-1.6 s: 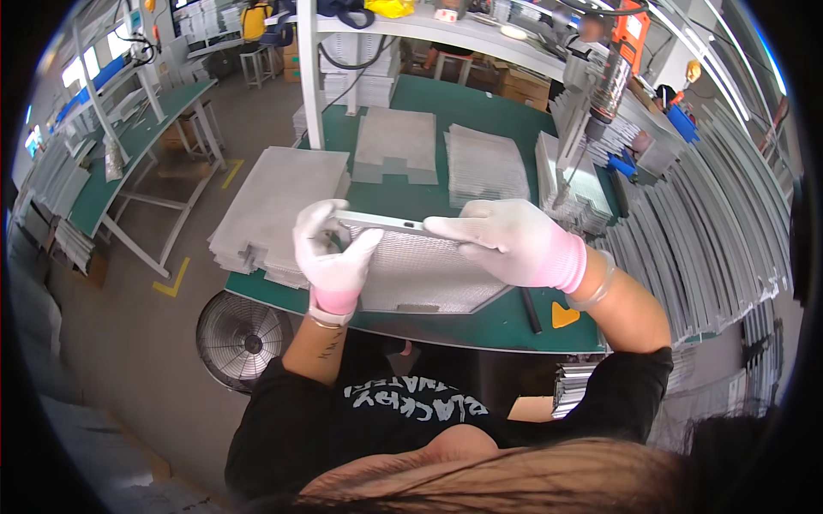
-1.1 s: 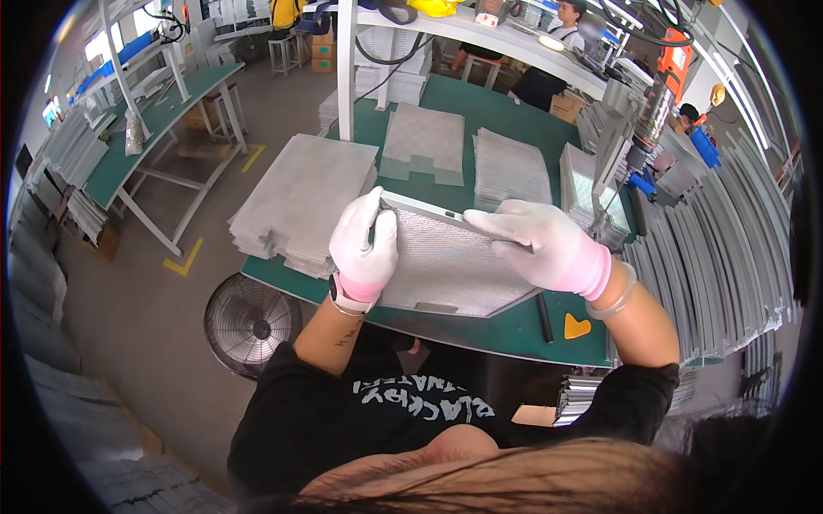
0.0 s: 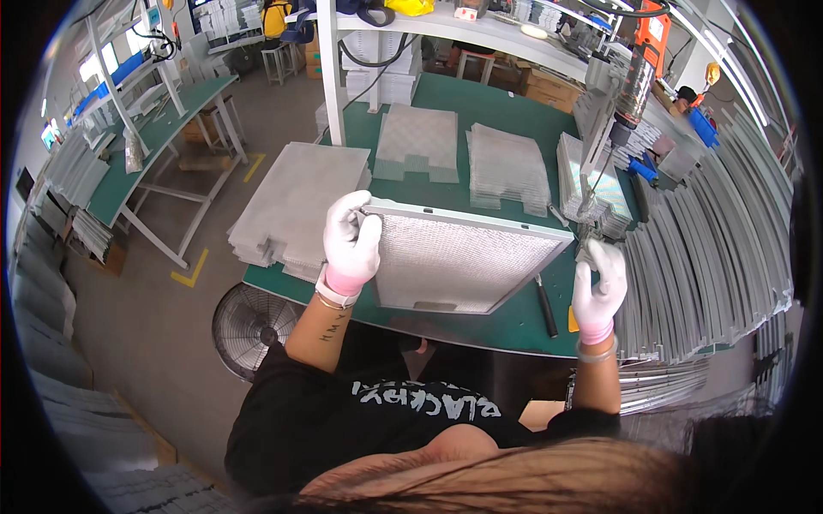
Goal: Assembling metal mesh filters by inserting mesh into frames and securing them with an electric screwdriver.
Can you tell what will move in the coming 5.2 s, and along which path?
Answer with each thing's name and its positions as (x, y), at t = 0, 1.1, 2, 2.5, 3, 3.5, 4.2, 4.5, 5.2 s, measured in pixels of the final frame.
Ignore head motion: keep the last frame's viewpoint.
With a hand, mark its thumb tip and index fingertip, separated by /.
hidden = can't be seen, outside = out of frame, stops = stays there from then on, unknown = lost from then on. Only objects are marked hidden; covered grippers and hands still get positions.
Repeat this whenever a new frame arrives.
aluminium-framed mesh filter: (457, 260) (455, 240) (439, 218) (436, 216) (431, 218) (429, 215) (434, 215) (435, 210) (432, 207)
small mallet with black handle: (544, 301) (554, 288) (677, 265) (573, 277) (553, 304) stops
orange electric screwdriver with grey screw feeder: (626, 96) (626, 96) (626, 96) (626, 96) (626, 96) (631, 127) (605, 135) (591, 137) (564, 138)
left hand: (375, 221)/(364, 197) (383, 175)/(385, 156) (539, 244)/(545, 197) (537, 243)/(545, 198) (540, 255)/(522, 247) (539, 248)/(521, 244) (536, 246)/(529, 241) (538, 238)/(539, 232) (539, 241)/(533, 232)
right hand: (580, 264)/(586, 244) (555, 313)/(550, 298) (641, 325)/(672, 283) (586, 328)/(591, 287) (598, 241)/(616, 213) (699, 79)/(683, 58) (663, 96)/(650, 80) (632, 99)/(621, 101) (595, 138)/(541, 87)

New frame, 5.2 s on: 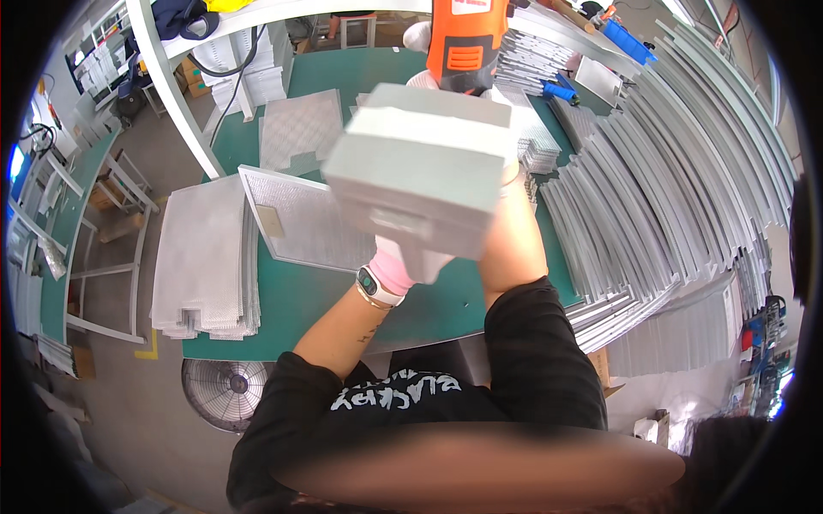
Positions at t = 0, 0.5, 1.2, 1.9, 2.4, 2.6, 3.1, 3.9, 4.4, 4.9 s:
aluminium-framed mesh filter: (321, 225) (277, 199) (332, 229) (365, 323) (387, 325) (410, 344) (426, 372) (435, 367) (424, 373) (429, 381)
orange electric screwdriver with grey screw feeder: (444, 116) (396, 145) (528, 131) (539, 70) (515, 138) (515, 121) (490, 175) (627, 120) stops
left hand: (459, 223)/(448, 216) (464, 226)/(457, 222) (459, 234)/(438, 236) (351, 410)/(353, 403) (357, 266)/(342, 263) (406, 292)/(385, 287) (412, 358)/(398, 349) (420, 348)/(397, 343) (419, 358)/(412, 336) (415, 365)/(395, 363)
right hand: (496, 99)/(403, 41) (425, 122)/(338, 106) (535, 75)/(471, 56) (614, 15)/outside (534, 49)/(511, 45) (533, 55)/(524, 40) (529, 95)/(494, 89) (576, 167)/(628, 114) (436, 358)/(437, 321) (525, 277)/(562, 224)

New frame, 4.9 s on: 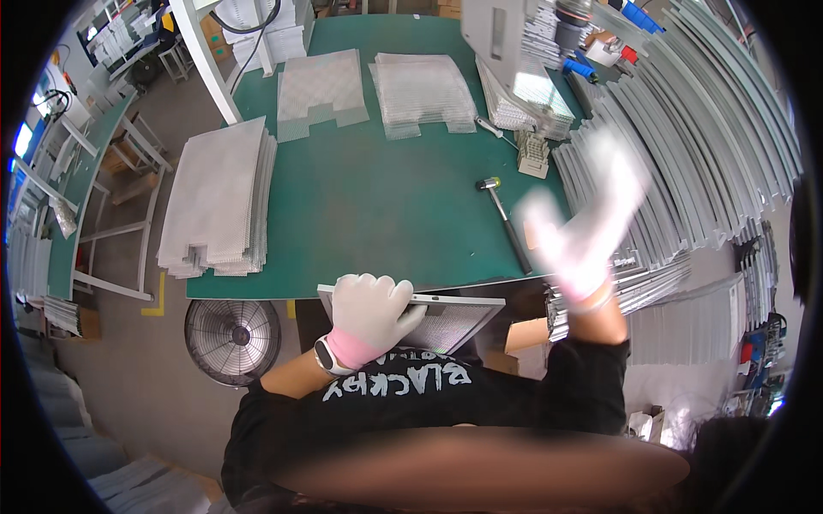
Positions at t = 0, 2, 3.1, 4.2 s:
aluminium-framed mesh filter: (431, 321) (333, 297) (353, 224) hidden
orange electric screwdriver with grey screw feeder: (553, 26) (443, 225) (603, 10) outside
left hand: (418, 303)/(398, 298) (409, 322)/(405, 289) (343, 132)/(323, 138) (254, 230)/(227, 218)
right hand: (534, 198)/(568, 141) (456, 245)/(378, 194) outside unknown

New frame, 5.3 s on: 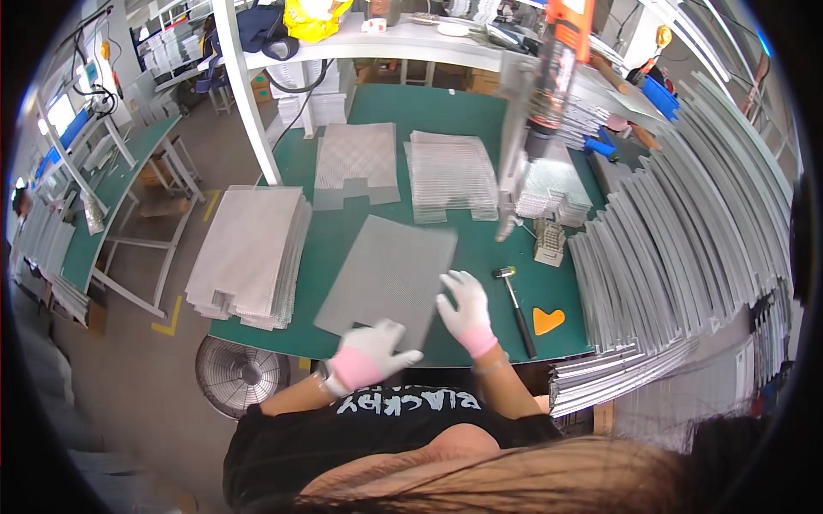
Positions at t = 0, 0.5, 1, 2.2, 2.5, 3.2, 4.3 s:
flat notched mesh sheet: (390, 280) (391, 302) (391, 302) hidden hidden hidden hidden
fine notched mesh sheet: (356, 161) (355, 158) (349, 136) (386, 292) (387, 290) (393, 287) (393, 287)
left hand: (411, 354)/(392, 333) (340, 197)/(323, 192) (305, 137)/(314, 138) (353, 345)/(348, 322) (354, 345)/(348, 323) (353, 345)/(349, 319) (411, 194)/(426, 200)
right hand: (446, 301)/(449, 280) (434, 322)/(428, 301) (434, 320)/(427, 299) (443, 333)/(455, 306) (444, 334)/(450, 310) (443, 286)/(443, 273) (440, 210)/(437, 202)

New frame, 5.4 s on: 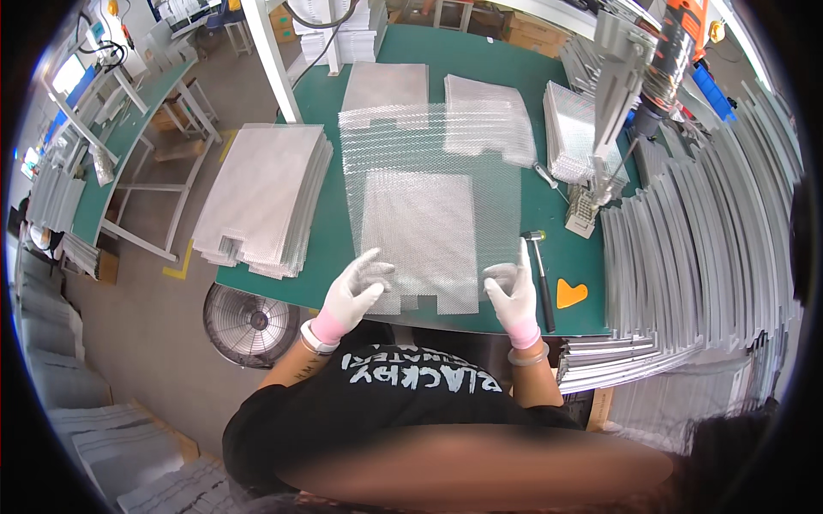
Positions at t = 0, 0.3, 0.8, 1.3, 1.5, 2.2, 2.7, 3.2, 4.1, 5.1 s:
corrugated notched mesh sheet: (435, 206) (426, 225) (419, 237) (419, 240) stops
left hand: (380, 286)/(378, 252) (376, 277)/(358, 242) (375, 282)/(357, 249) (374, 282)/(355, 249) (375, 281)/(356, 248) (376, 282)/(355, 249) (375, 283)/(361, 249) (377, 284)/(364, 252) (377, 283)/(365, 256) (377, 286)/(367, 260)
right hand: (487, 282)/(522, 242) (472, 288)/(500, 254) (463, 291)/(482, 260) (462, 289)/(474, 262) (462, 290)/(473, 264) (462, 290)/(481, 262) (461, 285)/(477, 245) (471, 272)/(484, 241) (475, 266)/(486, 242) (470, 275)/(474, 254)

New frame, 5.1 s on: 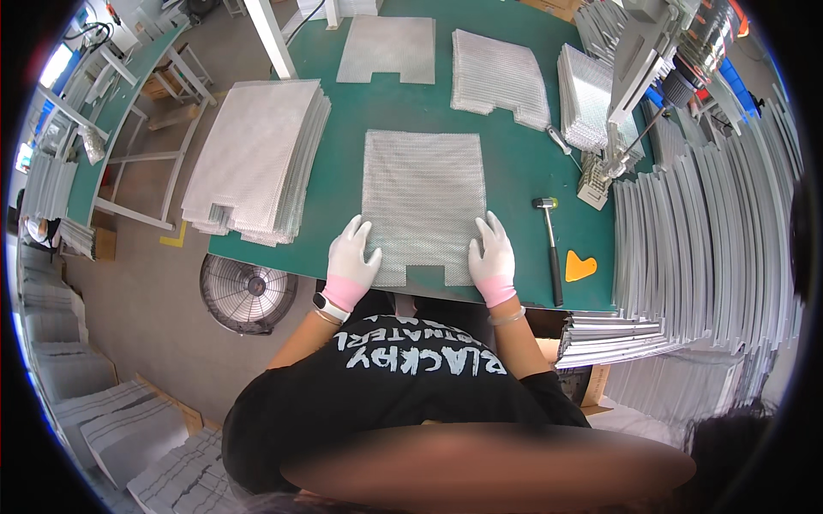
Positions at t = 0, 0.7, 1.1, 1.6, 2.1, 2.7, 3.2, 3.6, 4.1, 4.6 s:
fine notched mesh sheet: (388, 48) (388, 48) (388, 48) (378, 51) (386, 18) (419, 154) (426, 204) stops
left hand: (378, 250)/(367, 223) (378, 253)/(376, 220) (382, 257)/(379, 226) (383, 256)/(379, 225) (385, 253)/(380, 222) (342, 237)/(335, 199) (384, 255)/(374, 224) (382, 257)/(373, 229) (381, 257)/(371, 226) (377, 249)/(368, 210)
right hand: (477, 241)/(481, 219) (444, 153)/(446, 137) (405, 77)/(429, 70) (410, 61)/(427, 42) (438, 25)/(455, 10) (500, 228)/(522, 190) (477, 257)/(490, 225) (473, 260)/(480, 232) (474, 255)/(479, 234) (562, 117)/(580, 121)

